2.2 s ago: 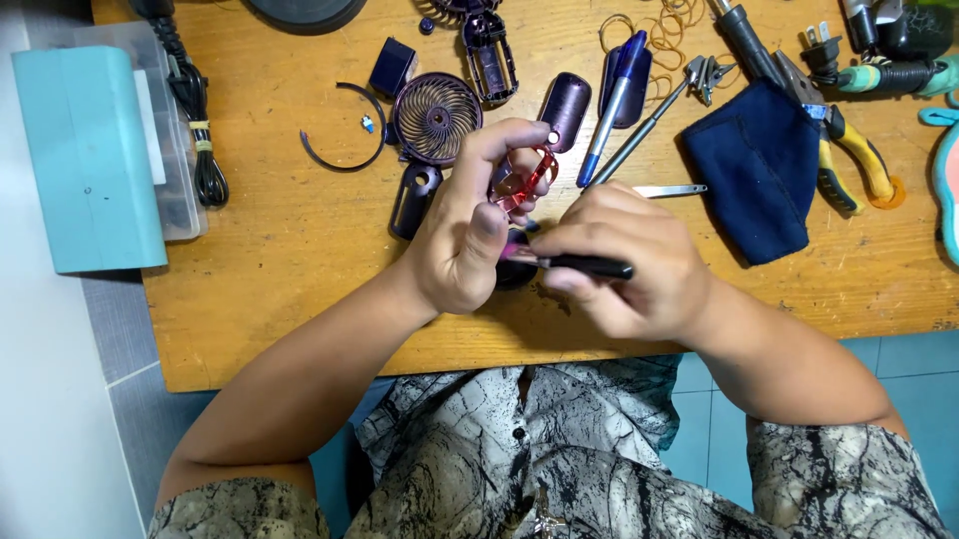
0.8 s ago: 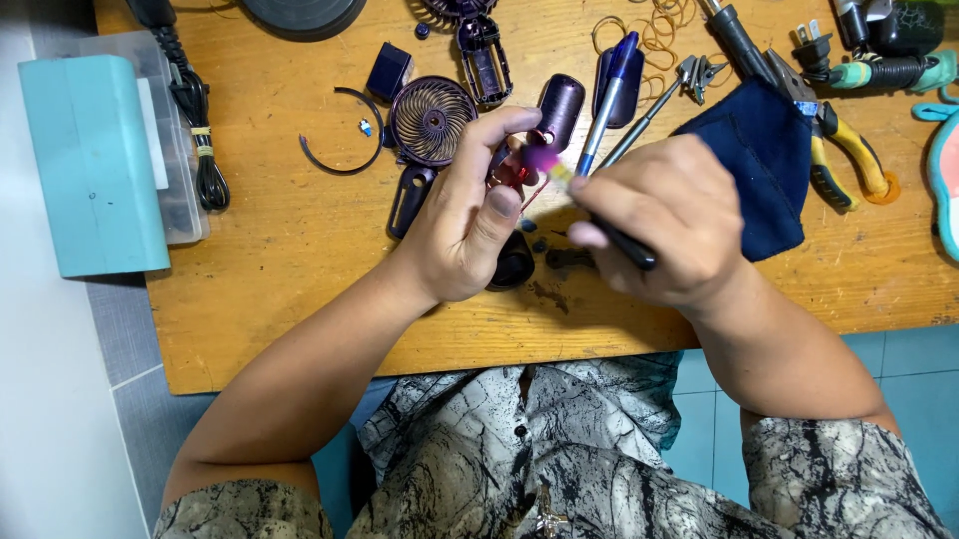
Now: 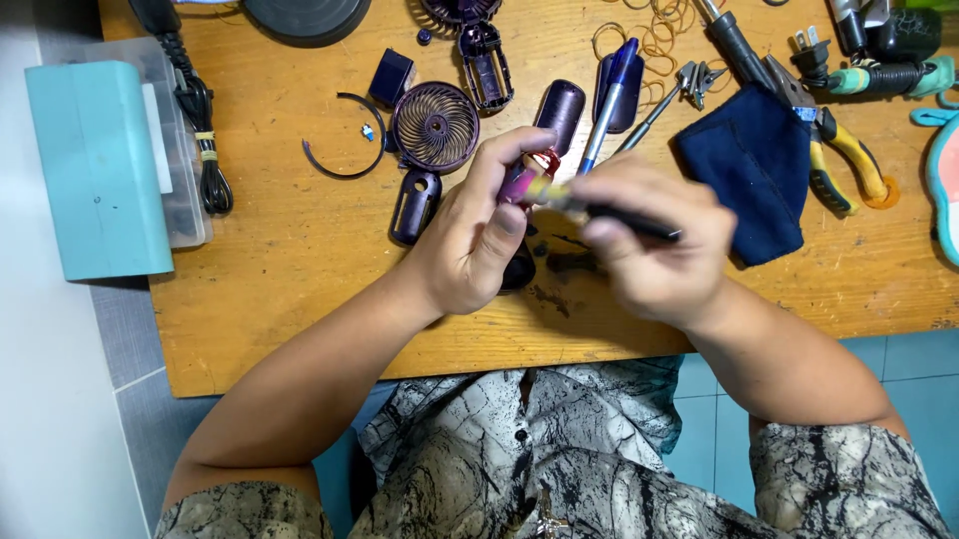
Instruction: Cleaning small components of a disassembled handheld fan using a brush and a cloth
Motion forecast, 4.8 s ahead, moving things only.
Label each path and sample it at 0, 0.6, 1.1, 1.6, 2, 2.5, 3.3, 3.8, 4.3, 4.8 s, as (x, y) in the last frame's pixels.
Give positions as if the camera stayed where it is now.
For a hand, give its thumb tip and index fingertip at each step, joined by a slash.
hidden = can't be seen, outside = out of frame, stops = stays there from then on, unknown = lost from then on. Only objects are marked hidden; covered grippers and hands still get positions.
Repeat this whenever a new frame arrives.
red plastic fan frame: (536, 169) (529, 170) (520, 182) (522, 185) (532, 182) (522, 168) (524, 178) (516, 162) stops
black brush with pink bristles: (590, 208) (578, 226) (578, 210) (605, 207) (629, 218) (623, 168) (570, 213) (550, 224) (552, 229) (577, 220)
left hand: (510, 216)/(546, 138) (502, 208)/(536, 123) (504, 202)/(539, 127) (505, 206)/(552, 154) (512, 211)/(549, 142) (505, 190)/(518, 107) (504, 172)/(515, 101) (480, 139)/(530, 144) (473, 140)/(541, 144) (483, 155)/(547, 144)
right hand: (585, 230)/(568, 191) (557, 248)/(544, 214) (563, 235)/(567, 194) (593, 225)/(588, 194) (630, 213)/(617, 185) (603, 204)/(607, 160) (565, 223)/(563, 197) (539, 239)/(542, 209) (548, 250)/(541, 217) (569, 226)/(551, 207)

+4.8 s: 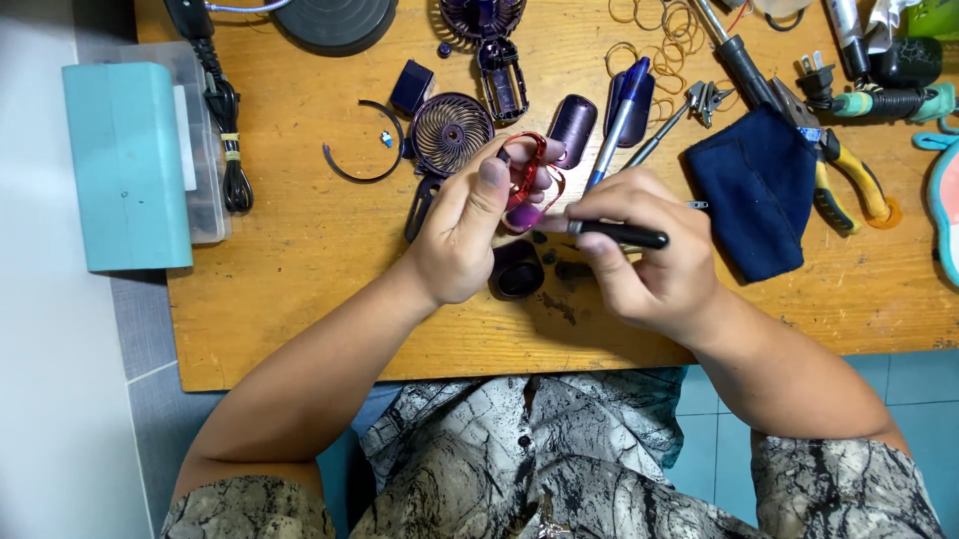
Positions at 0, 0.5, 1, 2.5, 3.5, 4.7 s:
red plastic fan frame: (529, 177) (542, 191) (531, 184) (552, 205) (540, 190) (559, 221)
black brush with pink bristles: (587, 229) (571, 254) (570, 235) (620, 203) (661, 195) hidden
navy blue cloth: (754, 189) (754, 189) (754, 189) (754, 189) (751, 193) (563, 197)
left hand: (500, 164)/(560, 156) (519, 186)/(576, 162) (494, 166)/(565, 150) (521, 201)/(582, 167) (516, 181)/(560, 157) (580, 244)/(586, 215)
right hand: (580, 234)/(562, 216) (565, 245)/(550, 238) (573, 230)/(556, 220) (631, 201)/(606, 189) (759, 204)/(784, 174) (577, 198)/(579, 174)

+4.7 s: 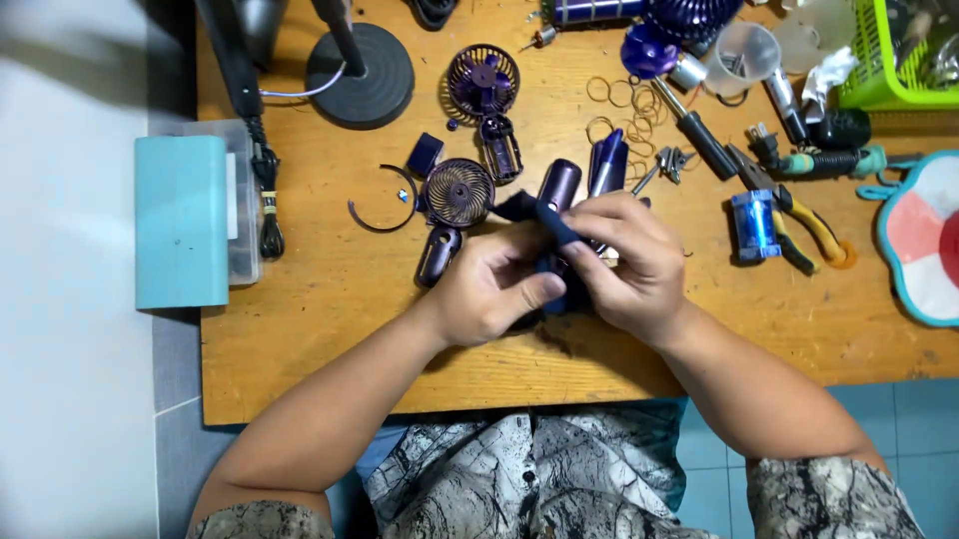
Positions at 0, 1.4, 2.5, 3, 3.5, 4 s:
red plastic fan frame: (548, 260) (552, 244) (538, 243) (539, 238) (539, 237) hidden
navy blue cloth: (550, 240) (549, 268) (534, 263) (535, 260) stops
left hand: (566, 279)/(571, 256) (532, 246)/(515, 297) (522, 239)/(501, 294) (517, 233)/(503, 286) (521, 233)/(506, 290) (524, 243)/(518, 297)
right hand: (564, 242)/(564, 222) (585, 252)/(574, 250) (570, 259)/(559, 240) (571, 253)/(566, 235) (568, 252)/(568, 224) (570, 244)/(565, 224)

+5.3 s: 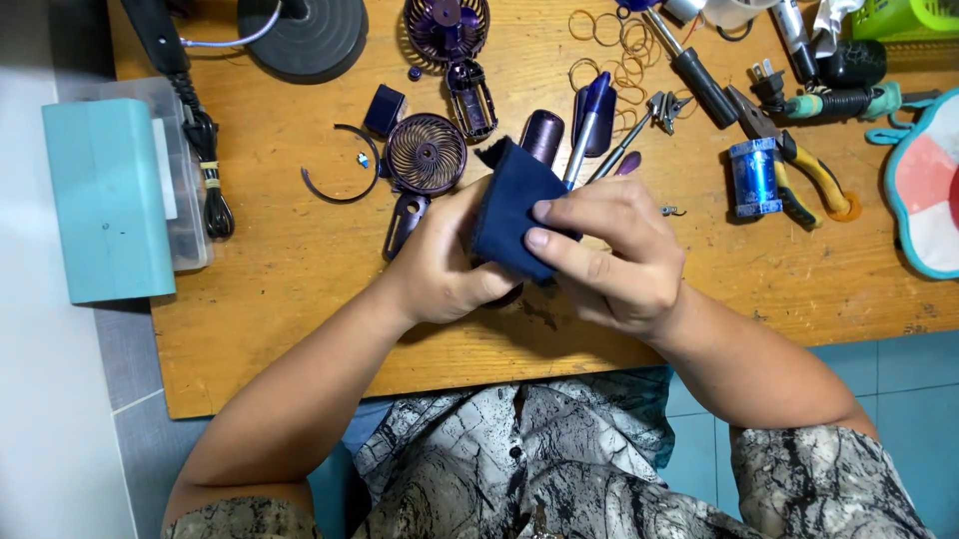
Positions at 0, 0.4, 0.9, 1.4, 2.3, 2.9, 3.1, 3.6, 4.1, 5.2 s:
navy blue cloth: (518, 210) (518, 218) (512, 203) (500, 181) (498, 200) (496, 203) (505, 228) (500, 204) (498, 226) (521, 234)
left hand: (529, 272)/(530, 216) (528, 284)/(525, 229) (523, 264)/(514, 221) (515, 274)/(508, 224) (522, 300)/(509, 230) (521, 312)/(511, 221) (522, 311)/(506, 196) (513, 277)/(512, 190) (522, 315)/(503, 161) (520, 326)/(492, 150)
right hand: (549, 242)/(525, 236) (552, 251)/(525, 234) (545, 278)/(528, 221) (541, 277)/(518, 221) (549, 291)/(515, 270) (552, 287)/(519, 265) (552, 290)/(518, 270) (539, 282)/(508, 260) (549, 292)/(512, 241) (551, 249)/(535, 252)

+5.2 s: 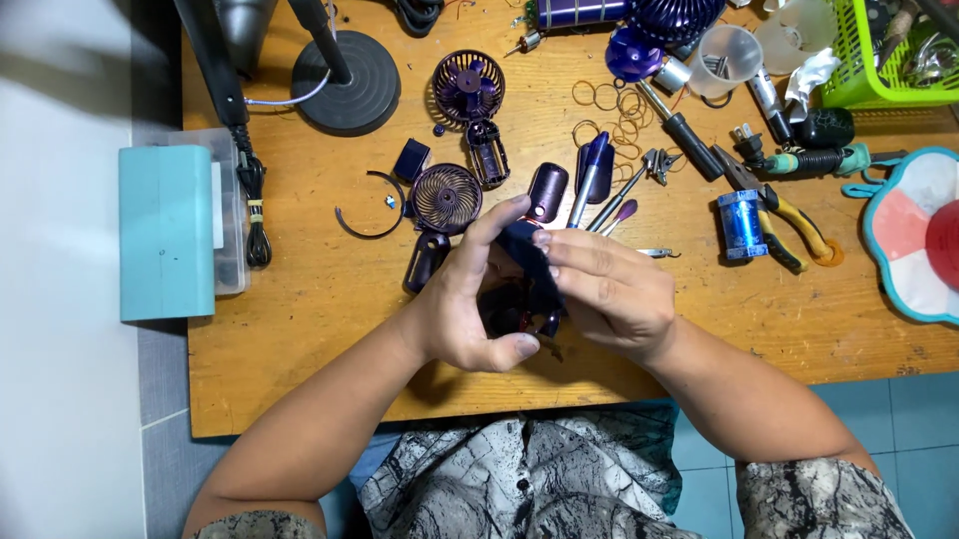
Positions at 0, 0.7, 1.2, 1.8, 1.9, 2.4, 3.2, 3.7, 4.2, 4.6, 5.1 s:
red plastic fan frame: (539, 307) (544, 286) (546, 272) (535, 270) hidden hidden hidden hidden hidden hidden (551, 281)
navy blue cloth: (530, 266) (539, 231) (541, 230) (546, 234) (540, 239) (543, 233) (543, 244) (541, 232) (535, 226) (532, 223) (533, 231)
left hand: (528, 348)/(506, 194) (552, 267)/(551, 234) (549, 294)/(552, 268) (552, 295)/(546, 270) (548, 300)/(544, 280) (543, 283)/(533, 262) (543, 279)/(530, 189) (551, 288)/(531, 267) (536, 266)/(540, 234) (531, 271)/(521, 214) (552, 318)/(536, 175)
right hand: (556, 281)/(543, 283) (564, 238)/(548, 230) (563, 242)/(548, 227) (578, 270)/(559, 226) (566, 282)/(552, 242) (572, 276)/(555, 251) (570, 271)/(564, 257) (558, 260)/(550, 253) (571, 247)/(555, 228) (559, 273)/(553, 226) (557, 241)/(542, 235)

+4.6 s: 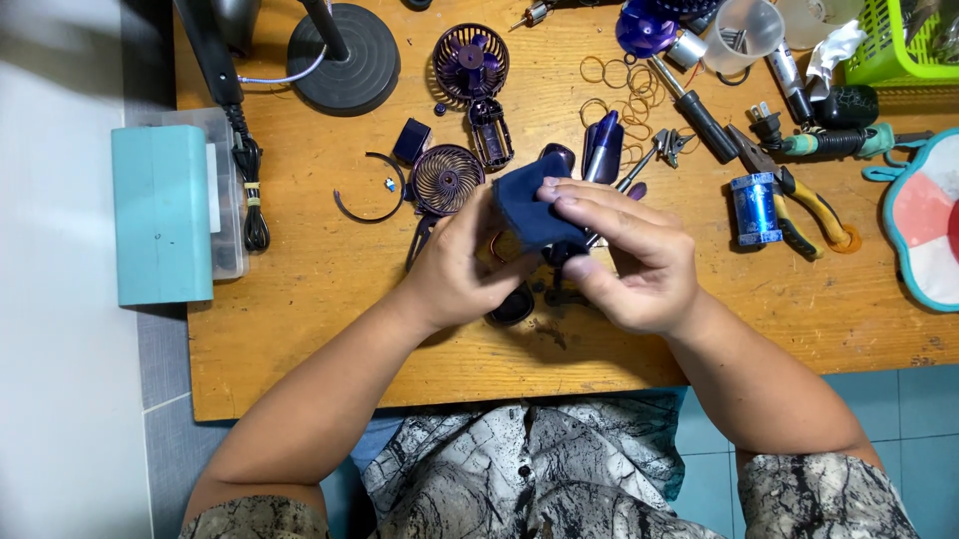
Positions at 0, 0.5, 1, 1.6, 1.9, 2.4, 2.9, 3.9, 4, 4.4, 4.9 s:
red plastic fan frame: hidden (555, 268) hidden hidden hidden hidden hidden hidden hidden (539, 296) hidden
navy blue cloth: (535, 207) (536, 216) (533, 237) (540, 231) (531, 246) (530, 238) (532, 247) (536, 233) (539, 237) (534, 245) (543, 233)
left hand: (534, 257)/(524, 197) (556, 306)/(540, 156) (548, 310)/(532, 155) (543, 321)/(523, 159) (537, 322)/(520, 158) (544, 315)/(530, 165) (544, 339)/(532, 173) (535, 318)/(521, 171) (536, 329)/(520, 172) (532, 331)/(520, 162) (509, 277)/(554, 223)
right hand: (563, 259)/(557, 211) (562, 226)/(545, 220) (557, 258)/(541, 238) (548, 267)/(535, 254) (549, 255)/(539, 244) (554, 270)/(530, 257) (556, 262)/(542, 249) (559, 265)/(536, 256) (563, 258)/(540, 245) (558, 251)/(537, 239) (570, 260)/(545, 248)

